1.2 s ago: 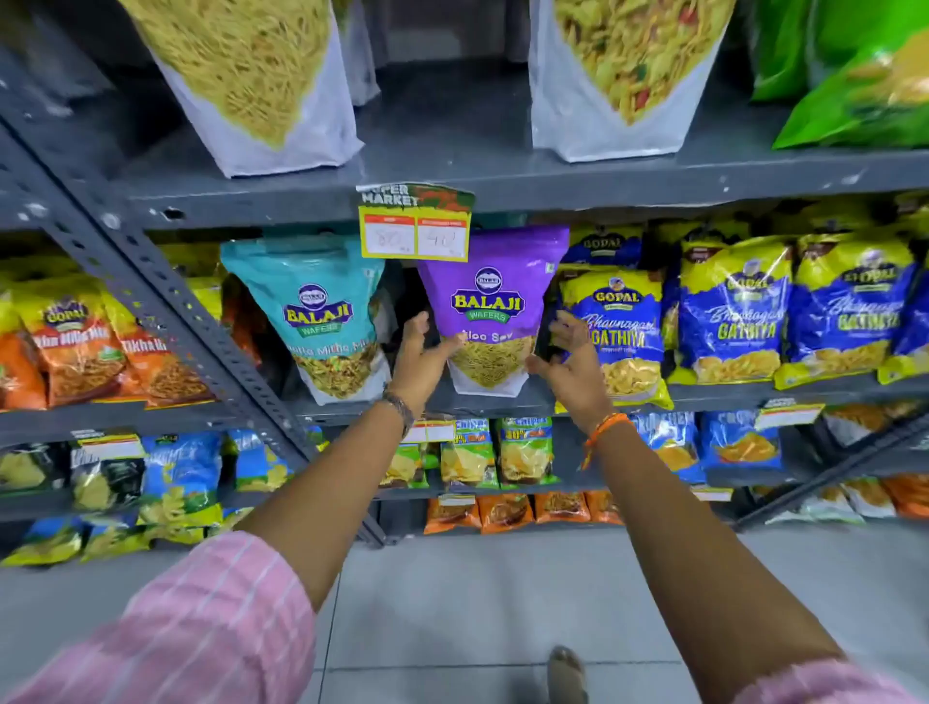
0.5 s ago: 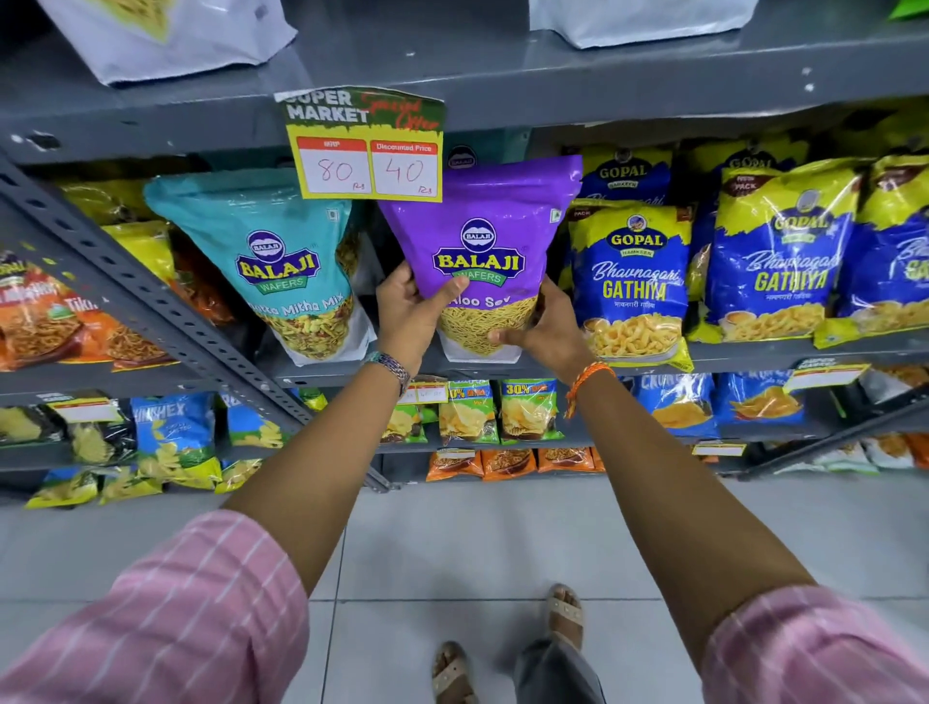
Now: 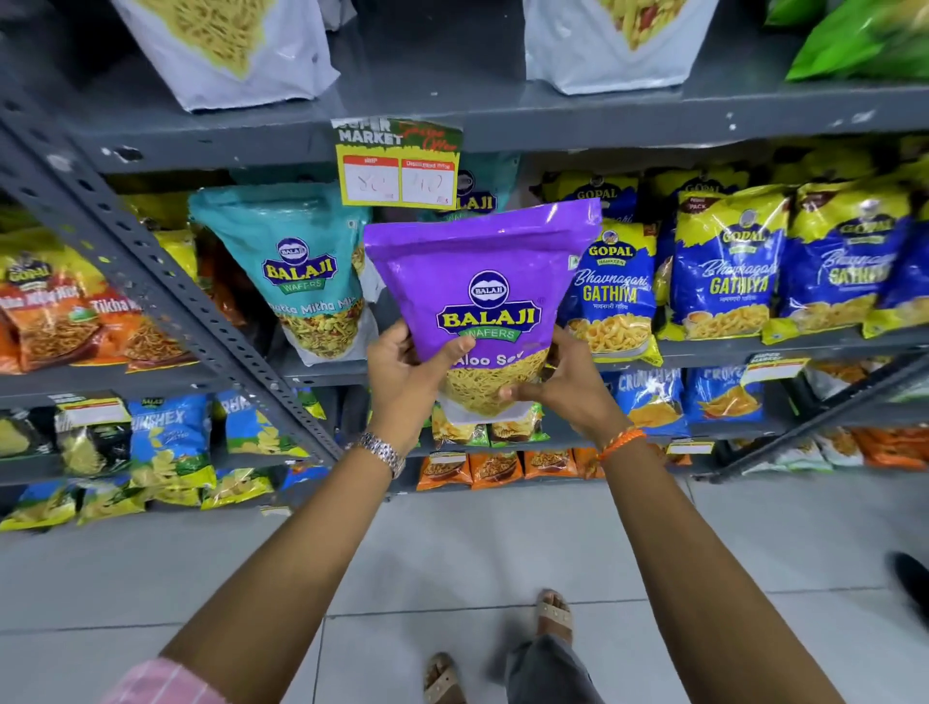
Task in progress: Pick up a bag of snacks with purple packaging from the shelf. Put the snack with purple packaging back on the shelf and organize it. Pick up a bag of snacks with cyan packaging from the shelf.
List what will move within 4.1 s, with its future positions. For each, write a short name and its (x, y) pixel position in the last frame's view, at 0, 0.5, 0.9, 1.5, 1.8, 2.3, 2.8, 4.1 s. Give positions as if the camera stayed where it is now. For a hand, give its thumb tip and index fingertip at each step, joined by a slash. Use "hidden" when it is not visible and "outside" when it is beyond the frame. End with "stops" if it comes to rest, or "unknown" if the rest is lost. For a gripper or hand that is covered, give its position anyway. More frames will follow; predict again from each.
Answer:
purple Balaji Aloo Sev snack bag: (486, 312) (470, 12) outside outside outside outside stops
cyan Balaji Khatta Mitha Mix snack bag: (617, 35) (617, 35) (617, 35) (617, 35) (617, 35) (617, 35) outside (589, 276)
left hand: (469, 341)/(448, 321) (405, 14)/(370, 8) outside outside outside outside outside (602, 259)/(540, 209)
right hand: (497, 392)/(513, 337) (503, 269)/(520, 152) outside outside outside outside (663, 8)/outside (583, 401)/(591, 306)

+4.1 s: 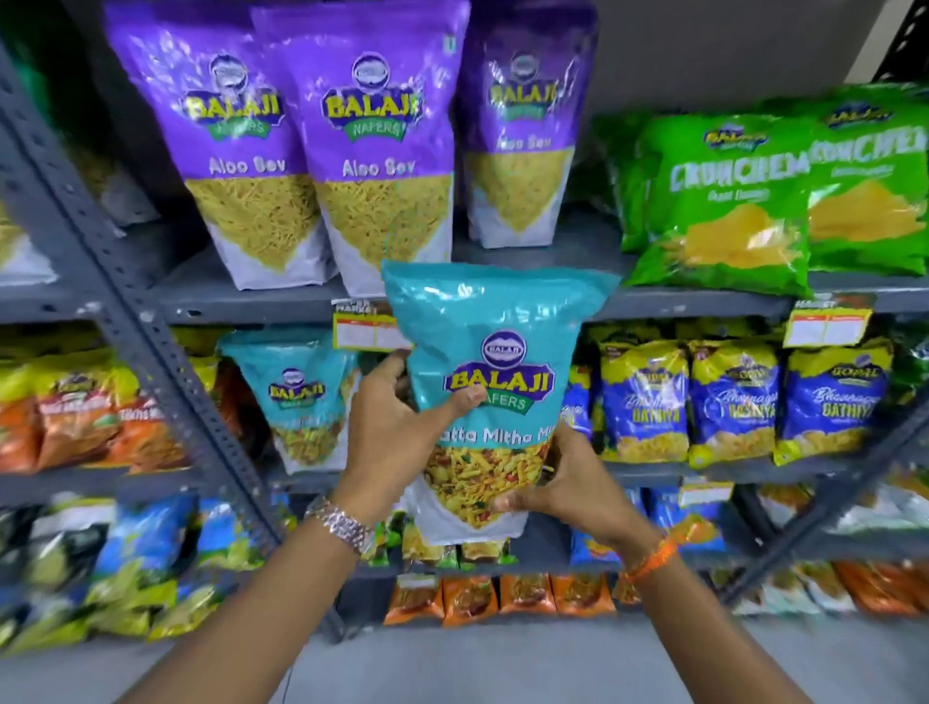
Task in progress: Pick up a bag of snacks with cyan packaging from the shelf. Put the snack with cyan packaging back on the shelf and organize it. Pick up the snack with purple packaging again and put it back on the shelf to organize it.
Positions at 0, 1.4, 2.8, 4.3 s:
purple Balaji Aloo Sev snack bag: (373, 145) (373, 145) (380, 150) (537, 147)
cyan Balaji Khatta Mitha Mix snack bag: (491, 402) (429, 390) (433, 400) (433, 400)
left hand: (480, 392)/(452, 358) (417, 395)/(398, 370) (365, 254)/(333, 214) (536, 257)/(484, 218)
right hand: (491, 495)/(503, 423) (437, 448)/(454, 408) (413, 218)/(442, 164) (556, 202)/(567, 162)

